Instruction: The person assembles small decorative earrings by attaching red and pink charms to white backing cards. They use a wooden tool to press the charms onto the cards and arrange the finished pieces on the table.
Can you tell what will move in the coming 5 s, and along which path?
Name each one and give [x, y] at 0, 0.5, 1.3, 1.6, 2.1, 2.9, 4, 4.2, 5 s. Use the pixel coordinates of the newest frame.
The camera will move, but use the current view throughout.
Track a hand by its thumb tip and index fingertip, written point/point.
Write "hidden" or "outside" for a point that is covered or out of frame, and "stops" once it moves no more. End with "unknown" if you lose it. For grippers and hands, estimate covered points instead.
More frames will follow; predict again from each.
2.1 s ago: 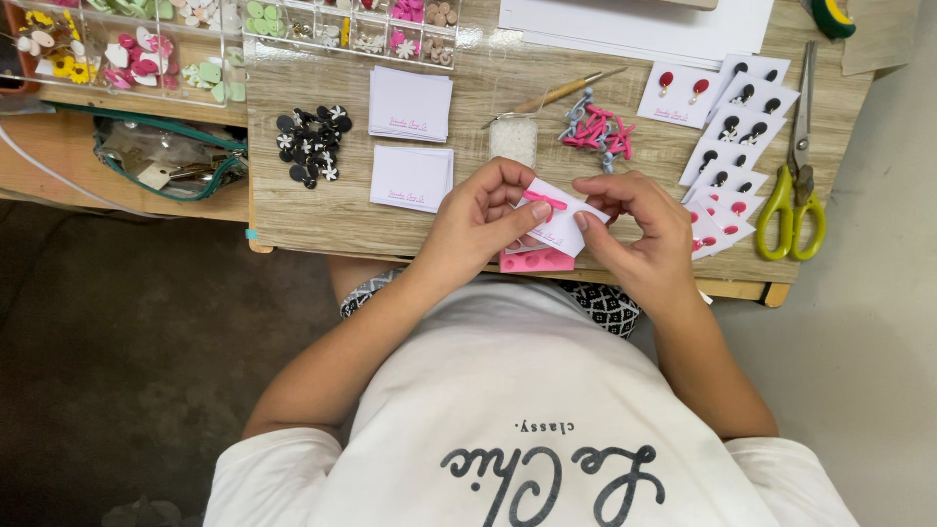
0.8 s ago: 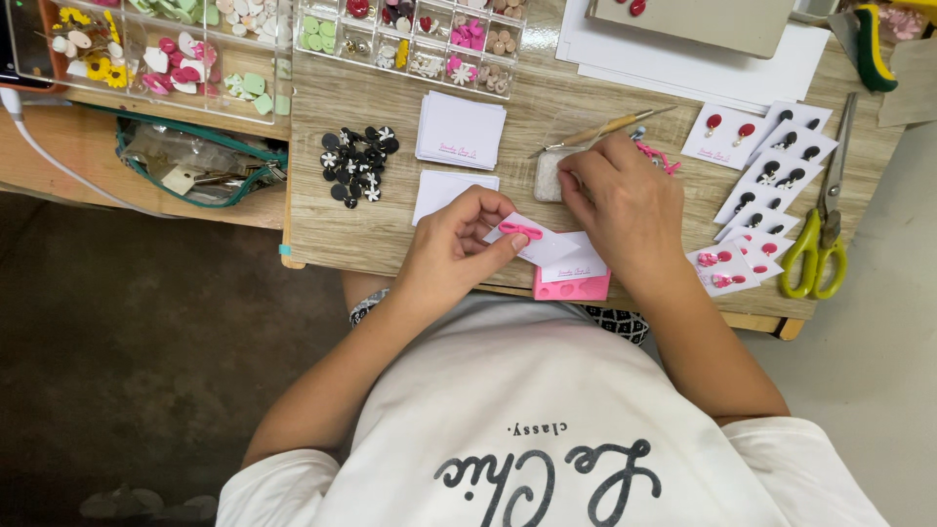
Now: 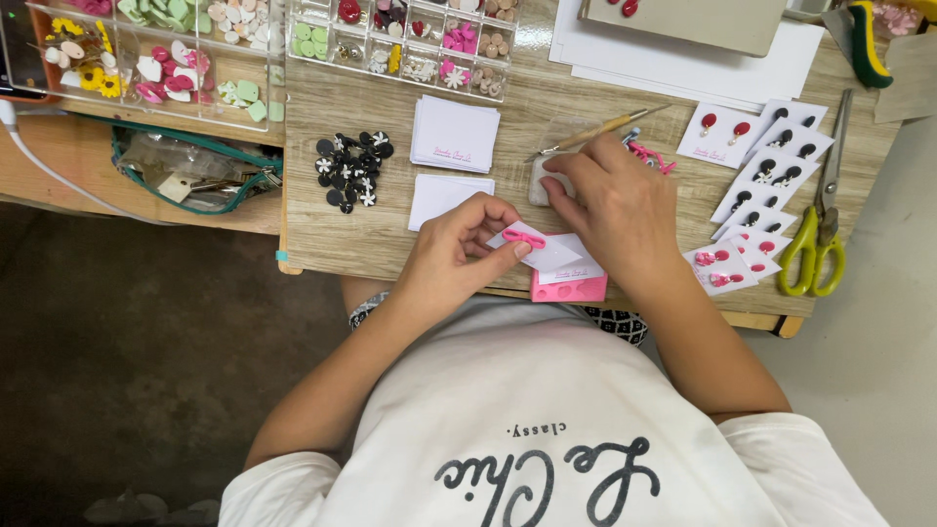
white earring backing card: [537, 249] [536, 250] [541, 253] [545, 255] [552, 259] [584, 291] [592, 300] [592, 302] [612, 329]
pink bow earring: [524, 239] [523, 241] [528, 242] [532, 245] [541, 250] [567, 279] [575, 290] [571, 289] [585, 324]
left hand: [525, 250]/[517, 230] [523, 252]/[515, 232] [528, 255]/[521, 232] [531, 257]/[523, 234] [539, 262]/[532, 239] [568, 289]/[560, 270] [582, 301]/[576, 278] [570, 293]/[570, 277] [589, 332]/[589, 308]
right hand: [552, 180]/[556, 174] [551, 176]/[552, 172] [561, 183]/[570, 184] [571, 190]/[578, 191] [578, 199]/[582, 193] [593, 244]/[590, 249] [597, 254]/[601, 256] [599, 255]/[604, 257] [598, 300]/[597, 294]

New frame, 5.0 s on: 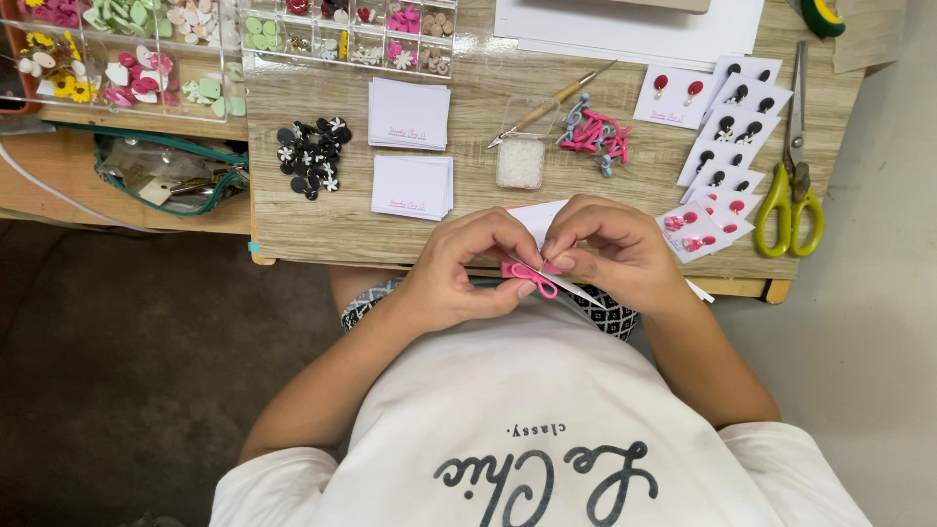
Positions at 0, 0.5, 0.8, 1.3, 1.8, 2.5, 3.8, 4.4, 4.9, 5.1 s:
white earring backing card: [565, 285] [564, 293] [567, 297] [568, 303] [563, 305] [560, 306] [558, 299] [554, 250] [550, 231] [549, 229]
pink bow earring: [534, 280] [534, 284] [537, 288] [540, 294] [538, 294] [534, 291] [534, 283] [525, 233] [538, 206] [537, 204]
left hand: [539, 286]/[538, 263] [538, 289]/[536, 270] [541, 292]/[537, 268] [540, 297]/[531, 267] [539, 299]/[529, 267] [536, 295]/[526, 264] [535, 287]/[525, 255] [521, 239]/[507, 216] [491, 193]/[496, 190] [482, 186]/[502, 196]
right hand: [552, 259]/[553, 255] [550, 263]/[551, 259] [550, 267]/[553, 263] [552, 275]/[551, 272] [550, 279]/[550, 275] [545, 281]/[543, 277] [547, 273]/[544, 267] [633, 225]/[568, 184] [585, 201]/[585, 177] [586, 200]/[583, 177]

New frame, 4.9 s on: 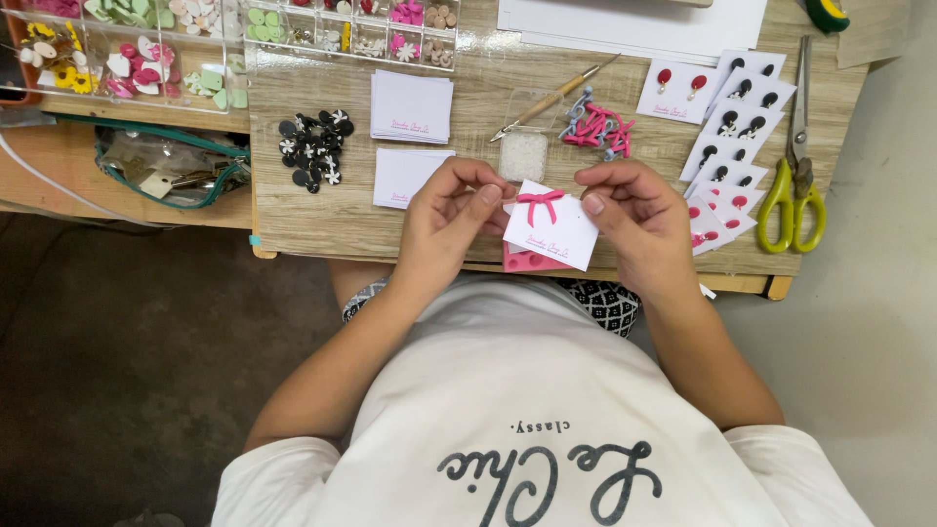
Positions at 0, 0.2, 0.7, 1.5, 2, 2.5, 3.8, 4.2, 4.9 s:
white earring backing card: [552, 225] [551, 223] [542, 222] [541, 213] [531, 193] [532, 184] [547, 195] [541, 202] [543, 180]
pink bow earring: [540, 201] [539, 199] [524, 203] [523, 199] [510, 182] [511, 175] [524, 186] [518, 192] [520, 170]
pink bow earring: hidden hidden hidden hidden hidden [617, 134] [573, 189] [563, 191] [612, 142]
left hand: [493, 187]/[498, 184] [484, 180]/[504, 190] [525, 214]/[534, 201] [553, 215]/[557, 155] [526, 197]/[539, 160] [537, 198]/[538, 156] [555, 207]/[556, 160] [549, 214]/[551, 165] [545, 189]/[549, 147]
right hand: [587, 195]/[587, 171] [588, 194]/[585, 172] [575, 201]/[572, 182] [569, 198]/[571, 184] [650, 111]/[642, 100] [633, 130]/[623, 118] [569, 201]/[590, 186] [576, 202]/[585, 191] [620, 143]/[625, 132]

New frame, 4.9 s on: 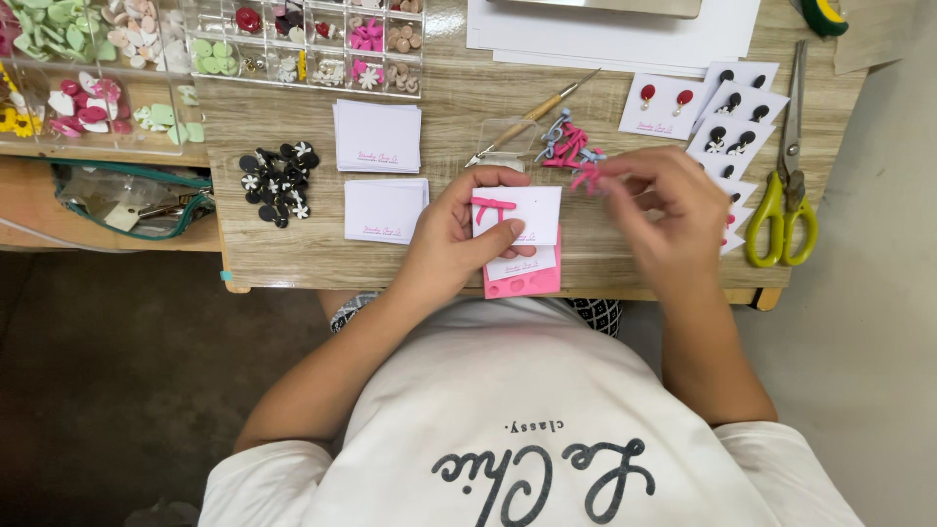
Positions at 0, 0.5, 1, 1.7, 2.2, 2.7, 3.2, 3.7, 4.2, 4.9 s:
white earring backing card: [517, 215] [514, 206] [518, 211] [518, 230] [519, 241] [518, 240] [521, 243] [518, 251] [512, 250] [468, 241]
pink bow earring: [492, 205] [492, 196] [495, 202] [501, 223] [503, 231] [497, 229] [497, 233] [497, 238] [491, 237] [451, 233]
pink bow earring: [587, 176] [582, 127] [582, 127] [582, 127] [582, 127] [582, 127] [582, 127] [582, 127] [582, 127] hidden
pink bow earring: hidden [604, 167] [610, 174] [540, 228] [548, 229] [549, 242] [541, 241] [536, 242] [533, 241] [485, 233]
light blue bow earring: hidden [594, 155] [604, 163] [624, 160] stops
light blue bow earring: hidden [595, 177] [588, 188] [566, 198] stops
left hand: [519, 225]/[522, 180] [519, 212]/[520, 171] [522, 221]/[525, 178] [489, 207]/[524, 192] [485, 211]/[526, 202] [504, 224]/[526, 199] [505, 223]/[527, 201] [462, 212]/[529, 212] [454, 209]/[524, 211] [429, 214]/[474, 210]
right hand: [595, 178]/[600, 166] [629, 154]/[615, 153] [620, 179]/[617, 159] [565, 231]/[562, 218] [579, 223]/[568, 205] [561, 234]/[564, 228] [555, 235]/[555, 230] [559, 241]/[556, 233] [556, 239]/[556, 221] [713, 133]/[709, 127]

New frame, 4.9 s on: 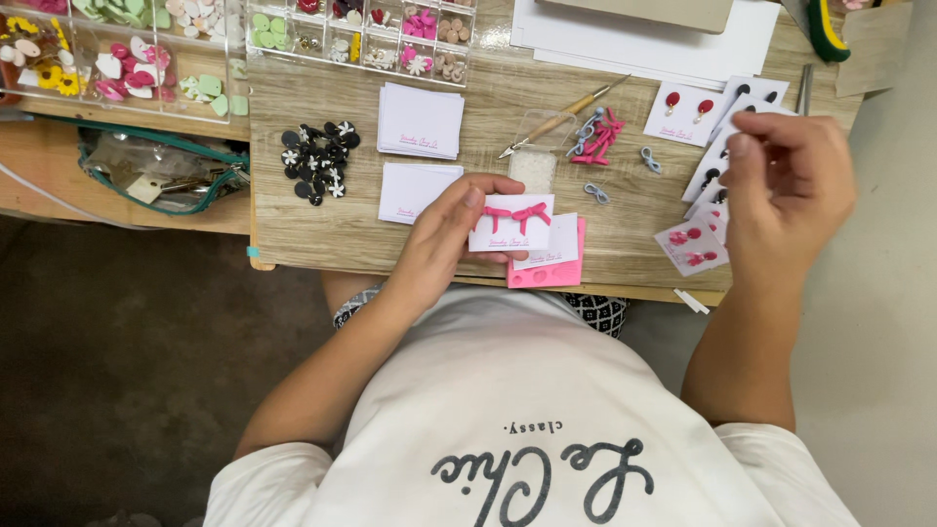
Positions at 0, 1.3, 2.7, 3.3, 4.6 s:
white earring backing card: [511, 222] [537, 222] [544, 231] [549, 222] [562, 237]
pink bow earring: [495, 214] [522, 213] [525, 217] [527, 213] [540, 219]
pink bow earring: [529, 215] [562, 212] [573, 219] [582, 203] [602, 233]
pink bow earring: [591, 154] [624, 185] [578, 223] [540, 232] [617, 186]
left hand: [479, 192]/[516, 195] [506, 189]/[541, 190] [502, 186]/[553, 198] [477, 184]/[552, 186] [574, 233]/[572, 198]
right hand: [747, 132]/[743, 126] [638, 184]/[631, 177] [583, 225]/[575, 207] [554, 239]/[561, 224] [631, 195]/[642, 177]

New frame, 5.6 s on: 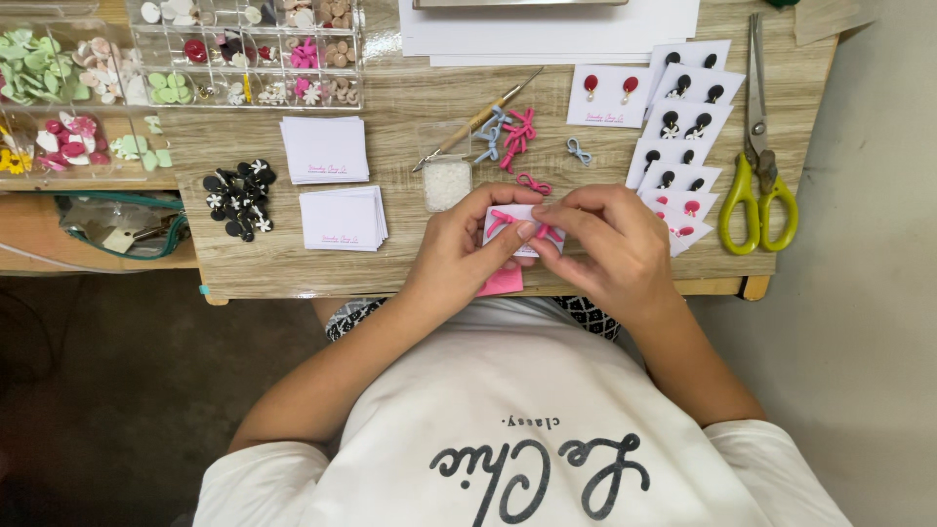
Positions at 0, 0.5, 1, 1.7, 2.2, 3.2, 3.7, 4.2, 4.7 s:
white earring backing card: [523, 230] [469, 193] [453, 197] [476, 214] [495, 233] [464, 252] [355, 260] [244, 251] [264, 254]
pink bow earring: [502, 220] [435, 193] [420, 195] [444, 209] [464, 223] [443, 245] [328, 249] [219, 249] [239, 250]
pink bow earring: [546, 231] [573, 190] [572, 168] stops
pink bow earring: [534, 184] [534, 184] [528, 182] [546, 187] [519, 211] [477, 246] [336, 263] [244, 244] [267, 249]
left hand: [532, 224]/[538, 193] [460, 192]/[462, 162] [444, 194]/[447, 163] [472, 211]/[480, 176] [490, 227]/[507, 195] [409, 227]/[474, 213] [364, 257]/[359, 225] [254, 245]/[240, 223] [274, 247]/[264, 222]
right hand: [534, 232]/[542, 215] [565, 189]/[570, 172] [544, 189]/[546, 187] [552, 209]/[577, 203] [527, 216]/[534, 212] [506, 237]/[505, 224] [345, 271]/[342, 263] [263, 228]/[261, 221] [336, 204]/[336, 198]

